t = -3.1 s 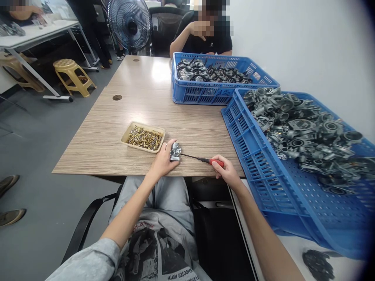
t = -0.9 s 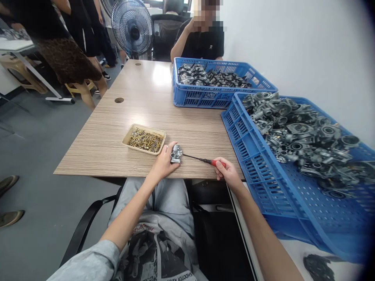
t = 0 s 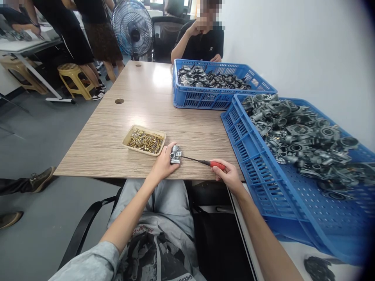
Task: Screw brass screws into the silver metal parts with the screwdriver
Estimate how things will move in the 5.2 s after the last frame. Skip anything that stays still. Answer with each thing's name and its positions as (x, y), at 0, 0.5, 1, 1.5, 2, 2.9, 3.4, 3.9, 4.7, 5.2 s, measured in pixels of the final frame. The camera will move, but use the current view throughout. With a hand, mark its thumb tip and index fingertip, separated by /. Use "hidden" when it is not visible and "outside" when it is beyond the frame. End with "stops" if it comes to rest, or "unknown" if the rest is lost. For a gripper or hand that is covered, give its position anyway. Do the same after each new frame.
right hand: (212, 166)/(210, 162) (213, 163)/(212, 169) (214, 163)/(215, 169) (214, 163)/(215, 167) (213, 163)/(212, 165) unknown

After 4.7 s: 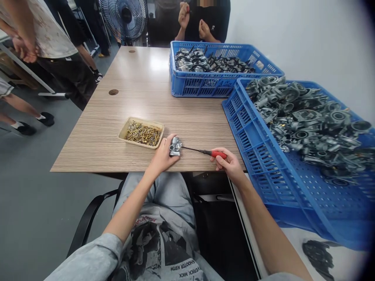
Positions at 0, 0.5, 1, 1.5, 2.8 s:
red-handled screwdriver: (206, 152) (205, 152) (205, 152) (206, 150) (272, 177)
silver metal part: (175, 147) (175, 146) (175, 146) (175, 146) (268, 174)
left hand: (177, 154)/(176, 135) (177, 154)/(176, 133) (177, 154)/(176, 131) (178, 153)/(175, 131) (195, 160)/(197, 155)
right hand: (216, 155)/(212, 152) (214, 157)/(212, 150) (213, 157)/(211, 150) (214, 155)/(213, 148) (271, 201)/(257, 199)

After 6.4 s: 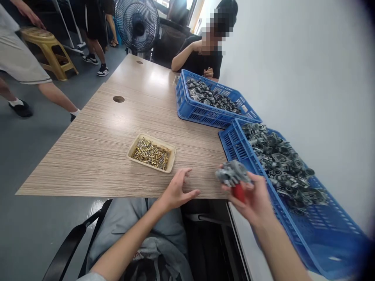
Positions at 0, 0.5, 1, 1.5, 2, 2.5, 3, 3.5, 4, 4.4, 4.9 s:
red-handled screwdriver: (236, 184) (206, 174) (201, 173) (207, 179) (214, 178) stops
silver metal part: (233, 173) (196, 176) (193, 173) (193, 174) (194, 169) (197, 169) (195, 166) (195, 166) (191, 171) (190, 168) (194, 174)
left hand: (200, 192)/(194, 170) (197, 190)/(192, 166) (189, 180)/(191, 166) (191, 177)/(190, 166) (189, 170)/(192, 160) (197, 175)/(197, 159) (196, 175)/(196, 161) (200, 171)/(197, 163) (195, 180)/(188, 165) (198, 170)/(190, 160) (197, 178)/(198, 167)
right hand: (245, 169)/(229, 168) (196, 178)/(197, 171) (192, 179)/(196, 169) (203, 181)/(202, 175) (209, 182)/(206, 175) stops

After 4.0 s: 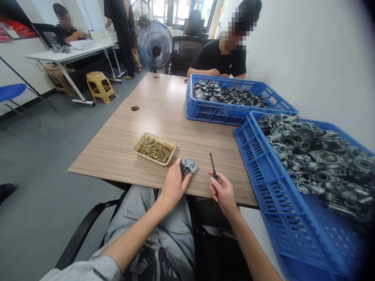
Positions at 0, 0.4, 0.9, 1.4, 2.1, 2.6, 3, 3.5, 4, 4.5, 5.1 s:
red-handled screwdriver: (215, 175) (214, 174) (214, 174) (214, 175) (214, 174) (215, 174) (214, 173) (216, 174) (223, 174) (224, 191) (221, 190)
left hand: (191, 174)/(184, 159) (195, 164)/(189, 155) (192, 172)/(194, 161) (153, 150)/(157, 151) (174, 156)/(174, 156) (192, 167)/(195, 168) (192, 172)/(194, 168) (196, 178)/(194, 161) (195, 175)/(195, 165) (194, 175)/(196, 164) (192, 174)/(196, 164)
right hand: (210, 177)/(208, 172) (210, 177)/(208, 173) (209, 178)/(208, 173) (209, 177)/(207, 173) (210, 177)/(208, 172) (210, 177)/(208, 172) (211, 176)/(207, 172) (213, 176)/(210, 170) (222, 183)/(220, 170) (229, 196)/(230, 196) (224, 194)/(224, 195)

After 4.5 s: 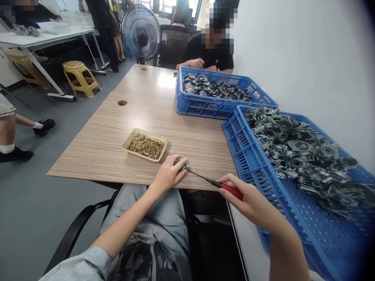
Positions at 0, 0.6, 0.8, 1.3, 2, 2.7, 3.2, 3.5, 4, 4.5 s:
red-handled screwdriver: (215, 183) (212, 182) (211, 184) (209, 180) (208, 179) stops
right hand: (219, 188)/(220, 187) (215, 186)/(215, 186) (216, 189)/(217, 183) (215, 184)/(219, 182) (215, 186)/(219, 182) (215, 184)/(219, 182) (216, 185)/(217, 182) (217, 184)/(219, 180) (215, 182)/(220, 182) (215, 183)/(217, 180)

